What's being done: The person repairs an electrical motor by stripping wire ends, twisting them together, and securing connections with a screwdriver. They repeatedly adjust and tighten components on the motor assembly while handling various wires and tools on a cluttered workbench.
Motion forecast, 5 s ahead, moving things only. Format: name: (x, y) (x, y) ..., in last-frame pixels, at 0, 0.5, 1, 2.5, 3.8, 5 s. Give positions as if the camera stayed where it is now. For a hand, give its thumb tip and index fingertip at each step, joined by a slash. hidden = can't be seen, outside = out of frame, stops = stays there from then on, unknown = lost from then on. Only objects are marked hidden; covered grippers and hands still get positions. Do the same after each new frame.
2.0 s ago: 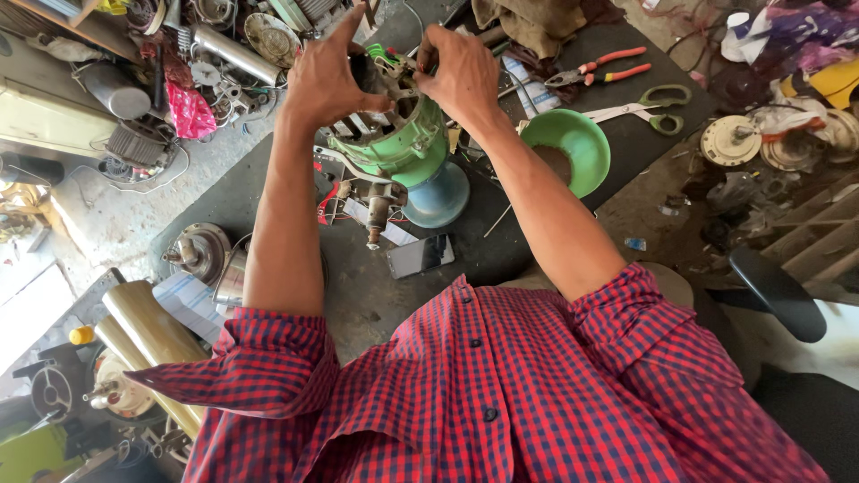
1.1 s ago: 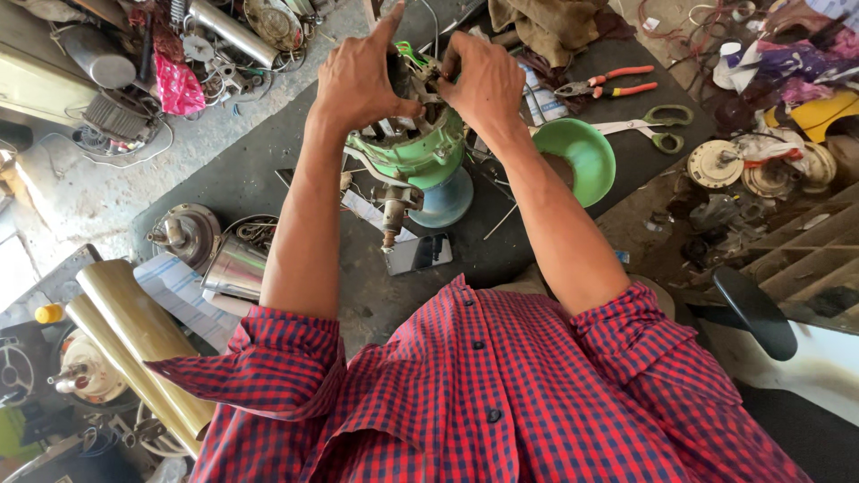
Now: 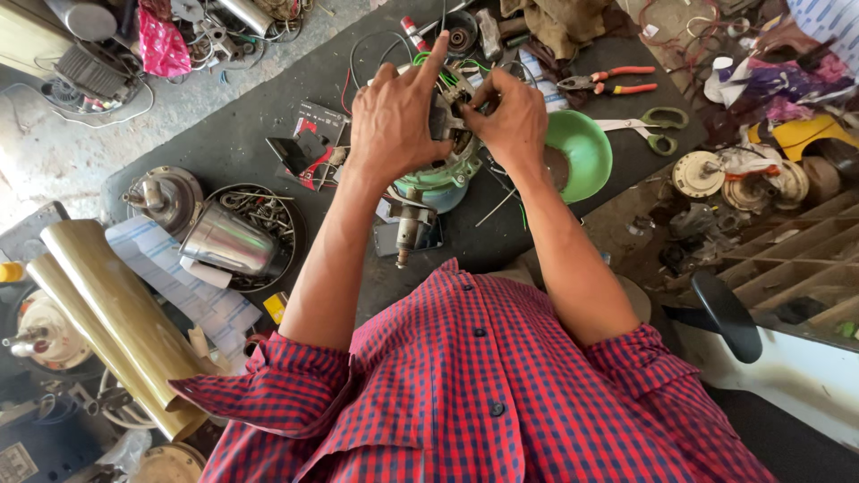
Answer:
yellow-handled screwdriver: hidden (496, 112) (500, 121) (502, 76) (460, 109) (475, 95)
green electric motor assembly: (435, 154) (439, 155) (438, 152) (421, 162) stops
left hand: (442, 145)/(439, 29) (446, 150)/(438, 44) (448, 164)/(439, 68) (491, 187)/(487, 178) stops
right hand: (463, 109)/(482, 103) (468, 112)/(485, 105) (475, 124)/(488, 118) (498, 85)/(507, 63) (458, 121)/(433, 100) (474, 108)/(460, 78)

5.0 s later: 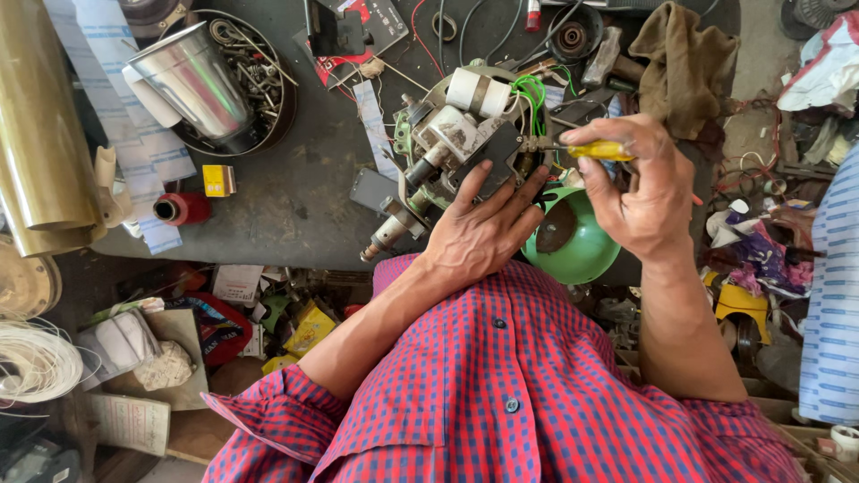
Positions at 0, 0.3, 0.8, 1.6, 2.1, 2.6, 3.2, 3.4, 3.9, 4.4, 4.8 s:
right hand: (577, 155)/(599, 123) (557, 154)/(588, 123) (565, 150)/(584, 119) (559, 140)/(591, 97) (563, 149)/(584, 109) (562, 144)/(601, 102) (564, 150)/(591, 110) (572, 148)/(603, 107) (577, 154)/(605, 116) (560, 150)/(590, 111) (563, 153)/(590, 113)

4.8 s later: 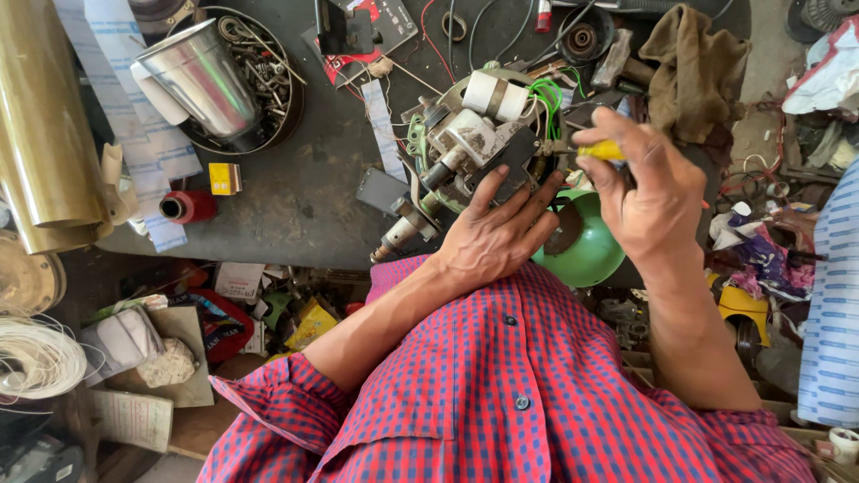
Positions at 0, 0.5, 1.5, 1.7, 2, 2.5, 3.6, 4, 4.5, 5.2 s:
yellow-handled screwdriver: (597, 150) (602, 155) (592, 149) (618, 143) (596, 148) (606, 138) hidden hidden hidden hidden
right hand: (577, 156)/(606, 117) (581, 159)/(608, 125) (571, 157)/(589, 124) (600, 159)/(624, 133) (602, 162)/(611, 144) (614, 152)/(603, 145) (591, 153)/(606, 153) (595, 161)/(600, 152) (590, 159)/(595, 150) (583, 170)/(591, 165)

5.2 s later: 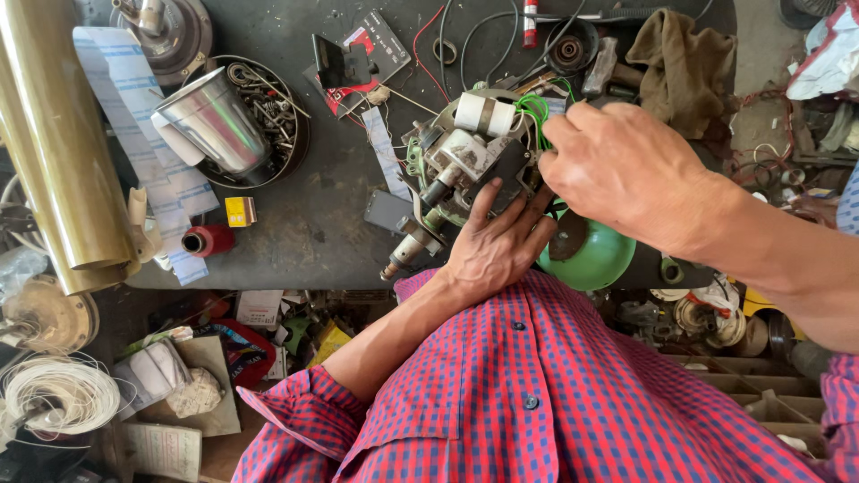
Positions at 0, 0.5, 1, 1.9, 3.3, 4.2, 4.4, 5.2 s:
yellow-handled screwdriver: hidden (627, 93) (585, 211) (595, 214) (617, 173) hidden hidden hidden
right hand: (571, 175)/(578, 169) (626, 129)/(621, 126) (554, 218)/(561, 203) (560, 209)/(572, 194) (592, 176)/(617, 158) (590, 168)/(578, 155) (585, 156)/(597, 158) (582, 148)/(593, 154)

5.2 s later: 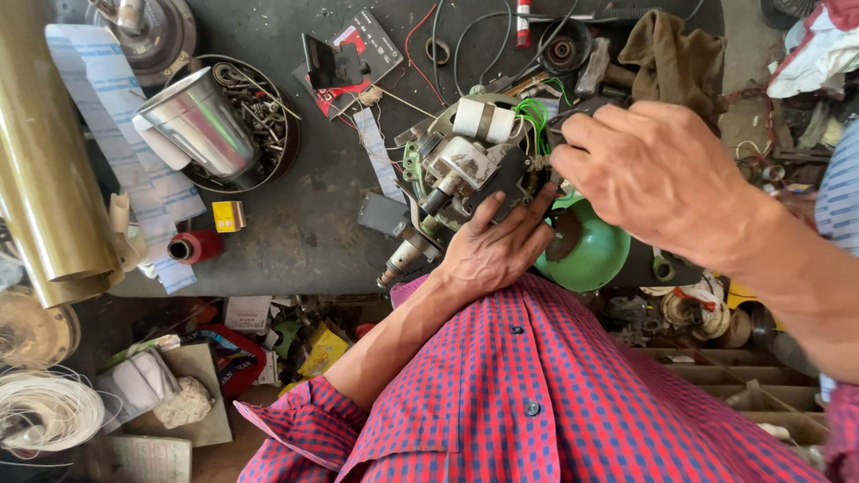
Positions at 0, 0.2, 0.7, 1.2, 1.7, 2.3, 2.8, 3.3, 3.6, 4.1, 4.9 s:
yellow-handled screwdriver: hidden hidden (635, 160) (598, 190) hidden hidden hidden (586, 218) (586, 218) (586, 218) (612, 160)
green electric motor assembly: (475, 166) (471, 163) (474, 168) (472, 169) (478, 180) (481, 182) (484, 180) (487, 179) (487, 176) (485, 170) (521, 181)
left hand: (531, 236)/(529, 233) (531, 237)/(534, 231) (530, 239)/(534, 234) (523, 238)/(533, 231) (529, 248)/(534, 239) (525, 255)/(526, 247) (527, 254)/(526, 249) (528, 254)/(531, 245) (528, 253)/(529, 245) (525, 249)/(524, 241) (529, 248)/(560, 211)
right hand: (579, 157)/(591, 163) (568, 156)/(584, 166) (615, 171)/(646, 149) (592, 201)/(601, 179) (565, 212)/(571, 202) (565, 200)/(568, 197) (556, 199)/(564, 192) (551, 202)/(560, 193) (556, 199)/(568, 189) (621, 191)/(627, 177) (572, 161)/(584, 146)

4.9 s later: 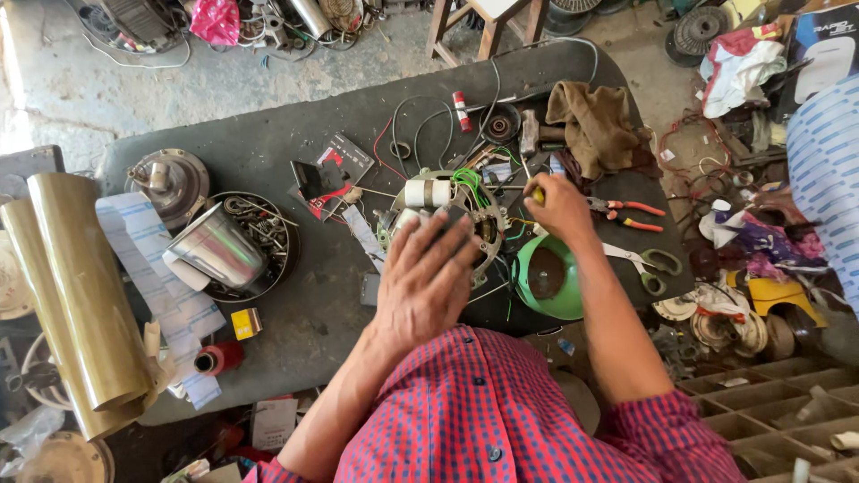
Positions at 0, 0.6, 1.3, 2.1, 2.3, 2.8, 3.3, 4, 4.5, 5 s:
yellow-handled screwdriver: (536, 195) (505, 240) (468, 251) (474, 249) (478, 242) (478, 246) (476, 243) (475, 243) (537, 230) (524, 267)
green electric motor assembly: (443, 221) (438, 247) (434, 253) (436, 253) (440, 254) (436, 255) (434, 253) (433, 252) (437, 250) (440, 250)
left hand: (467, 272)/(476, 236) (457, 258)/(450, 183) stops
right hand: (521, 205)/(528, 191) (502, 227)/(521, 194) (482, 237)/(464, 204) (474, 233)/(466, 204) (476, 230)/(467, 196) (476, 231)/(469, 200) (476, 226)/(466, 196) (473, 226)/(465, 193) (527, 208)/(534, 168) (500, 249)/(509, 237)

